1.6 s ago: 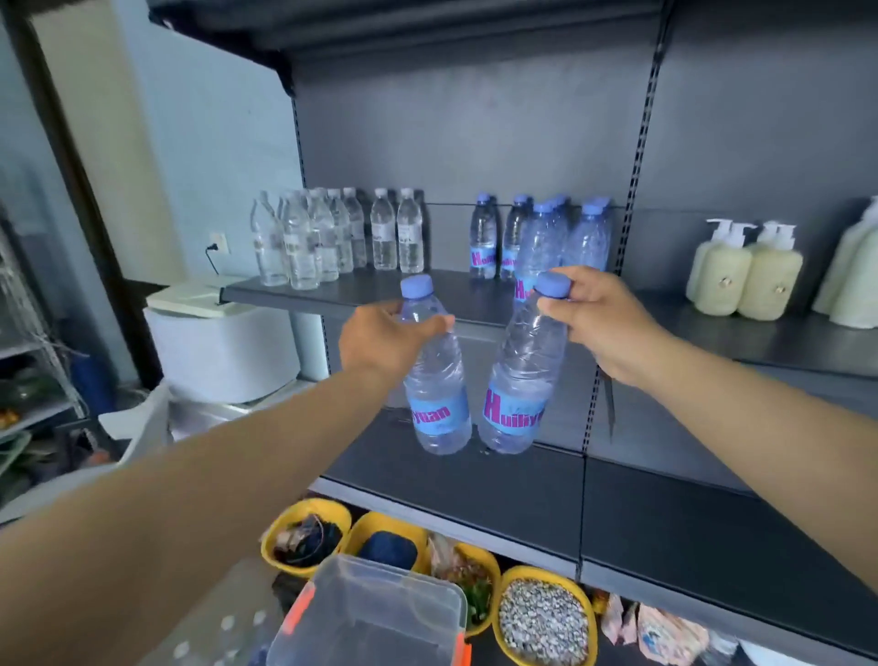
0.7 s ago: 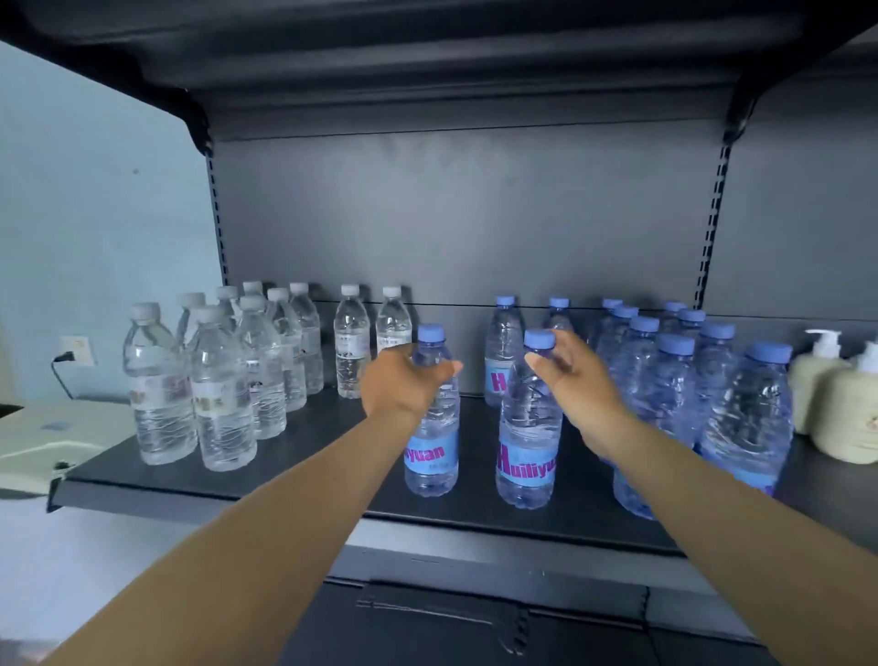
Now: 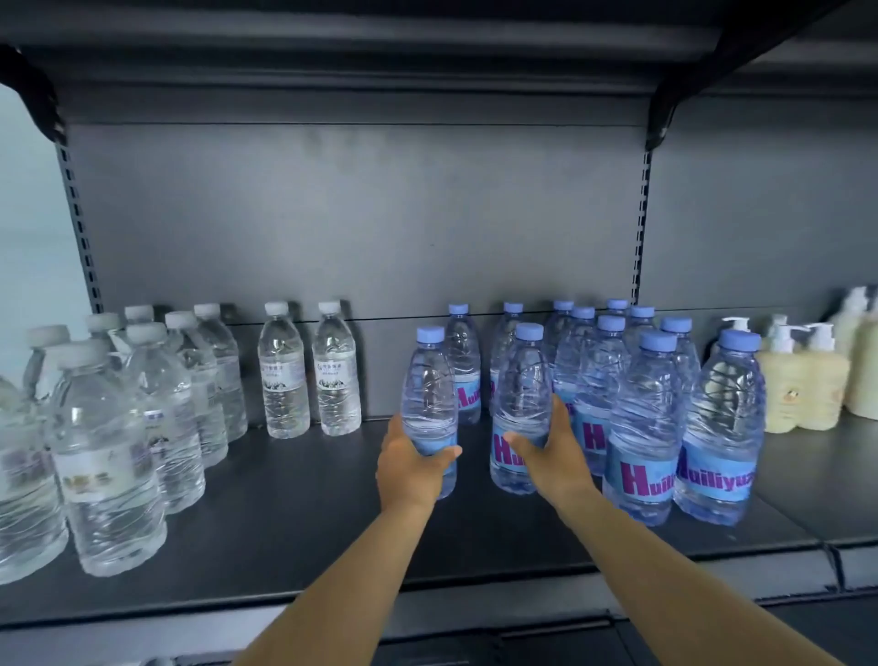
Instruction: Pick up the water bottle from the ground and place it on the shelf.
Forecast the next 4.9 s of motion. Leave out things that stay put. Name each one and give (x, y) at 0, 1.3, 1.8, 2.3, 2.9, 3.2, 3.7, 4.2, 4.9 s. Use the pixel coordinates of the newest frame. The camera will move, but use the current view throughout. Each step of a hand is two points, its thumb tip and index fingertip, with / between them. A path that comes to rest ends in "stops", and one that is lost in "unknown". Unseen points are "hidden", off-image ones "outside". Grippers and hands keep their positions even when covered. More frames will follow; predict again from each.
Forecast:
blue-capped water bottle: (429, 409) (465, 378) stops
blue-capped water bottle: (521, 408) (516, 378) (516, 377) (515, 376) (513, 358) stops
left hand: (457, 448)/(423, 420) (487, 423)/(464, 382) (485, 424)/(463, 383) (484, 441)/(464, 394) outside/(538, 563) outside outside outside outside
right hand: (509, 431)/(534, 390) (503, 411)/(535, 375) (504, 412)/(536, 375) (522, 440)/(533, 401) outside/(626, 572) outside outside outside outside

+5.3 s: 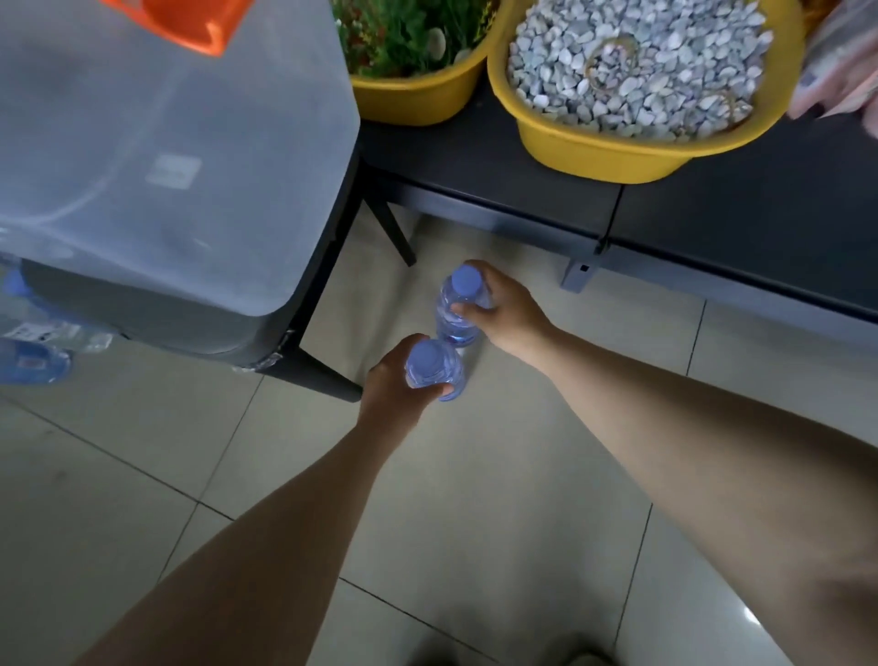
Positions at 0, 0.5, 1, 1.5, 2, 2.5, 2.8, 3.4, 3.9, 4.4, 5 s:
blue-capped water bottle: (434, 367) (450, 458) hidden hidden hidden hidden hidden hidden hidden hidden hidden
blue-capped water bottle: (462, 303) (614, 335) hidden hidden hidden hidden hidden hidden hidden hidden hidden
left hand: (449, 388)/(437, 346) (482, 469)/(449, 410) unknown
right hand: (454, 308)/(455, 280) (597, 326)/(610, 263) unknown

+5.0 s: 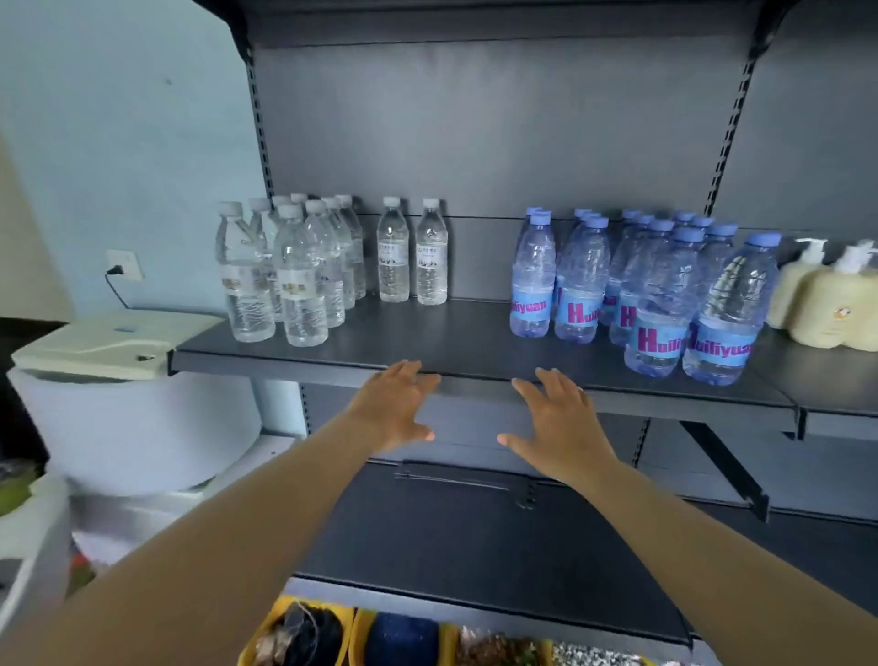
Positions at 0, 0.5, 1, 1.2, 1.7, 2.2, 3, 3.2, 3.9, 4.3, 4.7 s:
blue-capped water bottle: hidden hidden outside outside outside outside outside outside (94, 619) (259, 387) (481, 289)
blue-capped water bottle: hidden hidden outside outside outside outside outside outside (199, 591) (346, 364) (565, 283)
left hand: (436, 430)/(439, 367) (269, 644)/(278, 558) outside outside outside outside outside outside (129, 585)/(155, 560) (282, 336)/(294, 329) (498, 239)/(500, 233)
right hand: (499, 430)/(517, 372) (363, 616)/(382, 536) outside outside outside outside outside outside (225, 545)/(234, 539) (353, 281)/(379, 294) (559, 209)/(582, 220)

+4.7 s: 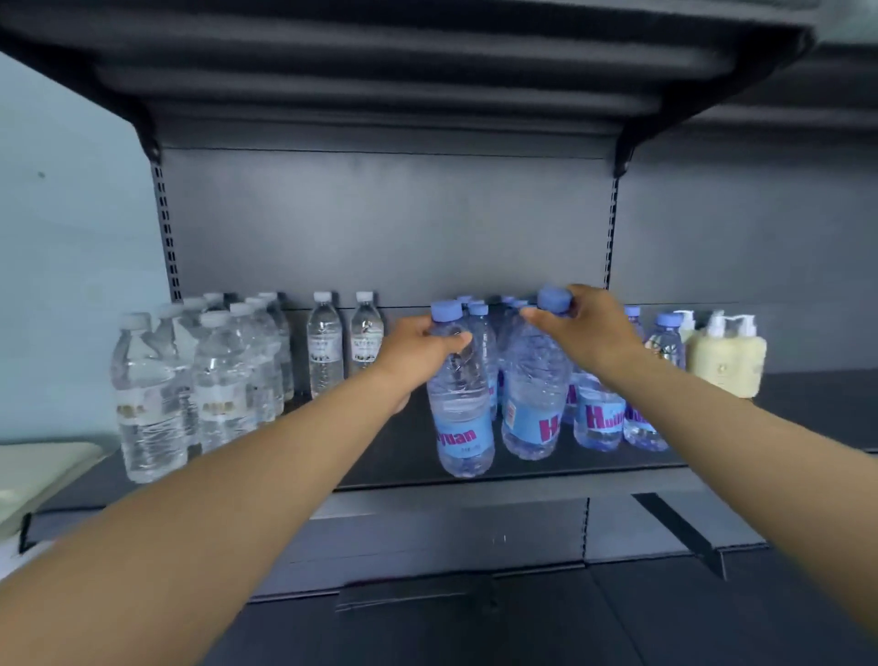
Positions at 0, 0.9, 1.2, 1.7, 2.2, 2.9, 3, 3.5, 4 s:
blue-capped water bottle: (458, 390) (493, 385) stops
left hand: (468, 338)/(468, 332) (502, 415)/(488, 373) (511, 424)/(490, 383) (509, 424)/(494, 387) (475, 454)/(450, 389) outside outside outside outside
right hand: (522, 307)/(542, 315) (526, 386)/(544, 340) (530, 405)/(550, 358) (528, 411)/(558, 365) (531, 443)/(551, 398) outside outside outside outside

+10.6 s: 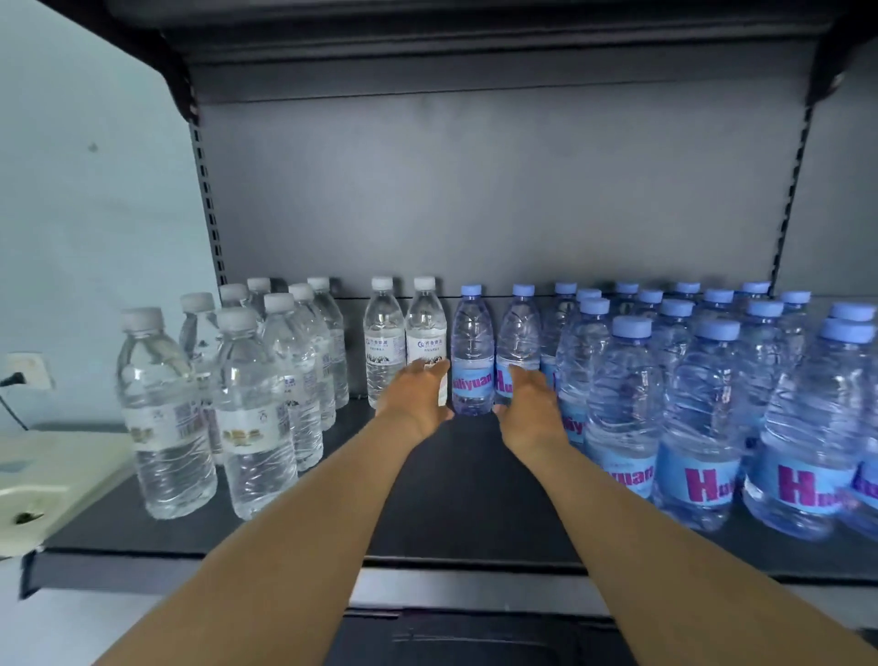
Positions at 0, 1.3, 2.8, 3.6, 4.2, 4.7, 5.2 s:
left hand: (451, 412)/(445, 355) outside outside outside outside outside outside
right hand: (497, 404)/(508, 370) outside outside outside outside outside outside

